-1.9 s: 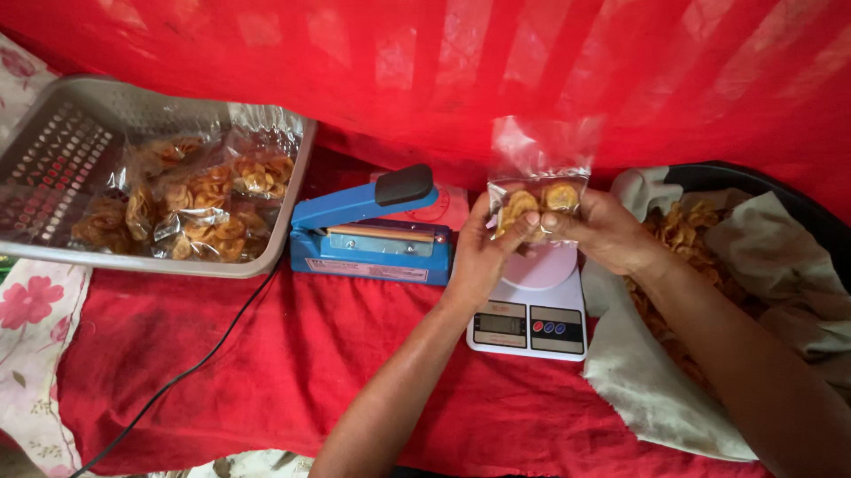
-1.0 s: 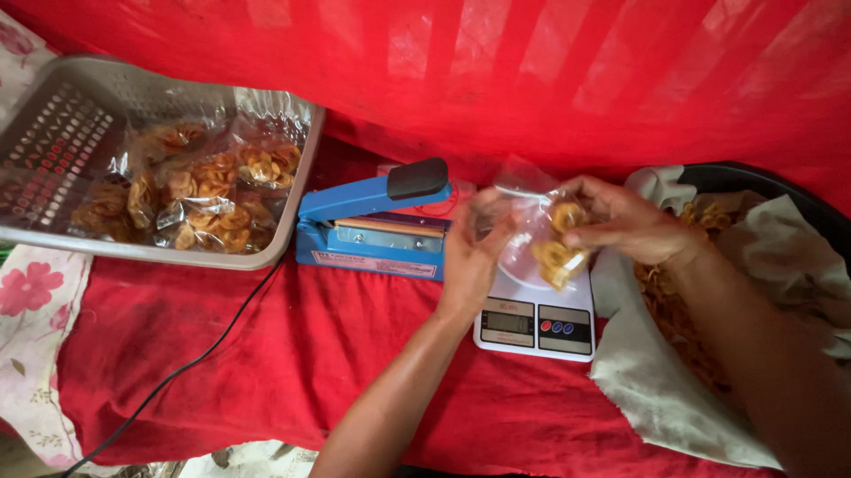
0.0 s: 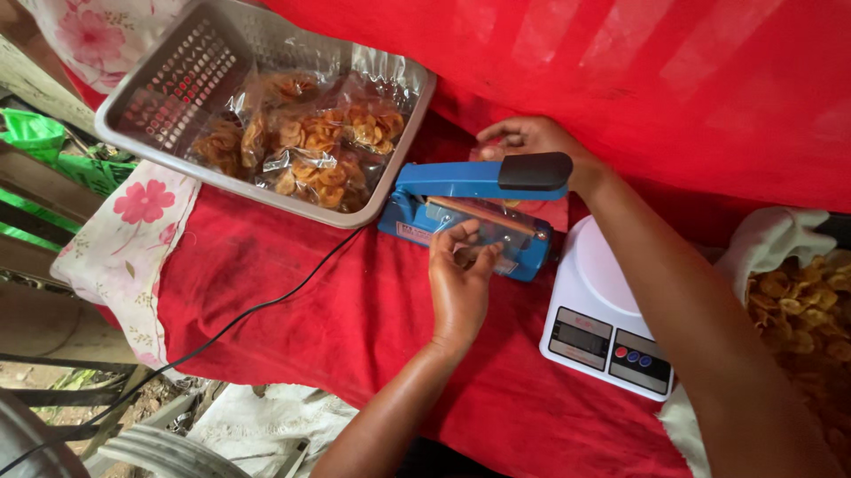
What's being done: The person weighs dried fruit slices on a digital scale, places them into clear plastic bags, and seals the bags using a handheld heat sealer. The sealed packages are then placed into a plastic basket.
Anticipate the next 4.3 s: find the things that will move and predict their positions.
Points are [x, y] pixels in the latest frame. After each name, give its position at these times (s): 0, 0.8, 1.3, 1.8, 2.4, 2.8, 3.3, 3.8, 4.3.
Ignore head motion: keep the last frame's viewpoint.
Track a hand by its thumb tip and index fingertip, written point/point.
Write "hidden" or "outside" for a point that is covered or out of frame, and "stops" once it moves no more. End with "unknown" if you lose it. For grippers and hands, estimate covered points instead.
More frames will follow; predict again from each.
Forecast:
clear plastic bag of dried fruit slices: [495, 212] [476, 217] stops
right hand: [487, 154]/[479, 142] [541, 79]/[524, 75] [494, 195]/[468, 169] [503, 202]/[476, 182] stops

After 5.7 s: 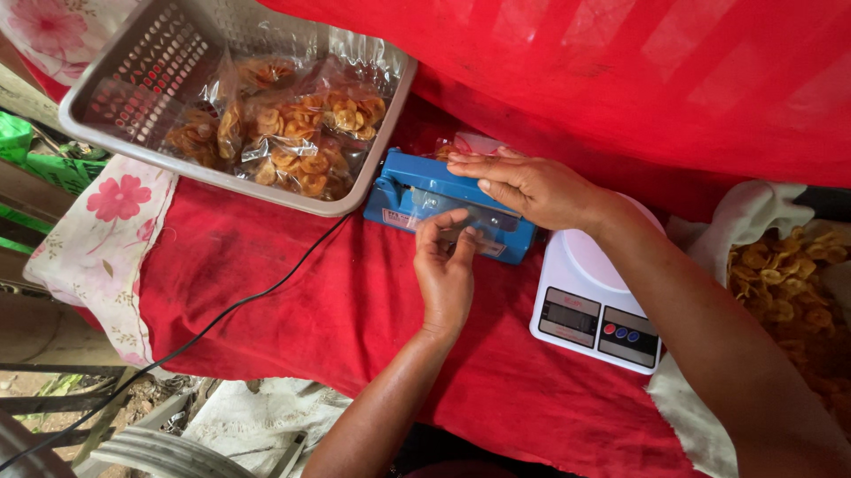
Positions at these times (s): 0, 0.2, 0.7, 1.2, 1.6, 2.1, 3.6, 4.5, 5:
right hand: [482, 187]/[453, 168] [482, 187]/[453, 169] [481, 188]/[452, 168] [481, 186]/[452, 166] [479, 187]/[454, 166] [496, 167]/[490, 176] [518, 91]/[503, 69] [475, 193]/[445, 173] [478, 194]/[447, 176]

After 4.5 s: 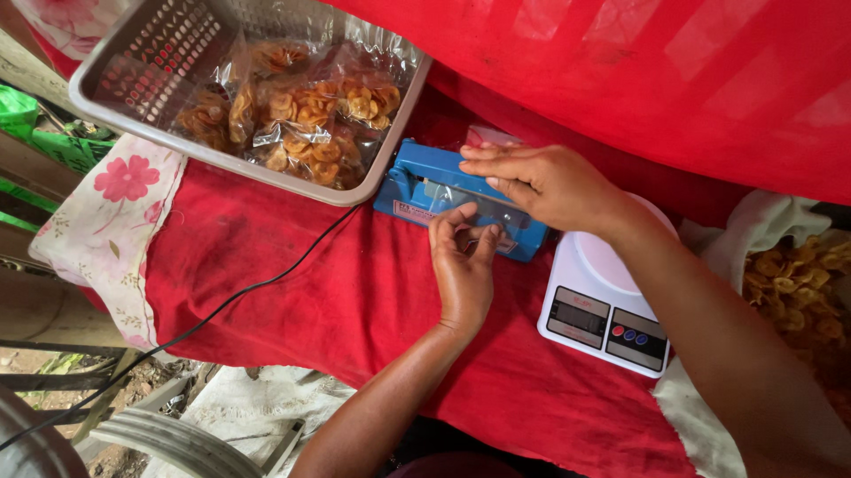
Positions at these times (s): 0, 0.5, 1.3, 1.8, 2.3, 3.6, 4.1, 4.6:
left hand: [494, 229]/[476, 208] [479, 218]/[476, 206] [489, 223]/[485, 208] [491, 223]/[487, 209] [493, 223]/[490, 210] [486, 221]/[478, 214] stops

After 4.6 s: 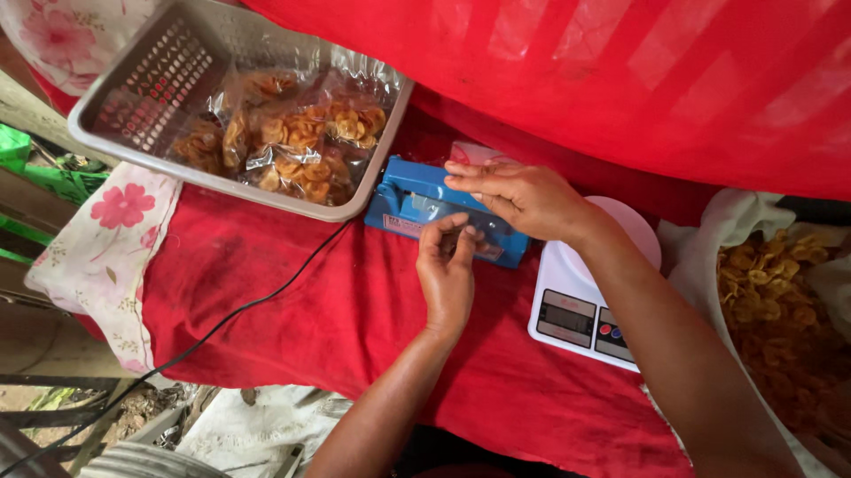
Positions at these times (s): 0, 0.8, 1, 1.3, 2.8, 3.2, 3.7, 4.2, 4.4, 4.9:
clear plastic bag of dried fruit slices: [457, 210] [456, 210] [457, 210] [457, 209] [549, 207] [665, 198] [624, 198] [624, 196] [629, 191] [629, 189]
left hand: [471, 228]/[465, 219] [476, 230]/[466, 220] [477, 231]/[466, 219] [476, 231]/[466, 219] [589, 224]/[583, 190] [670, 215]/[654, 151] [619, 196]/[612, 193] [619, 203]/[609, 192] stops
right hand: [477, 198]/[449, 181] [477, 198]/[449, 181] [477, 199]/[449, 181] [477, 199]/[449, 182] [597, 238]/[599, 158] [673, 200]/[674, 162] [624, 204]/[618, 193] [635, 195]/[624, 190] [636, 198]/[613, 195] [629, 196]/[612, 200]

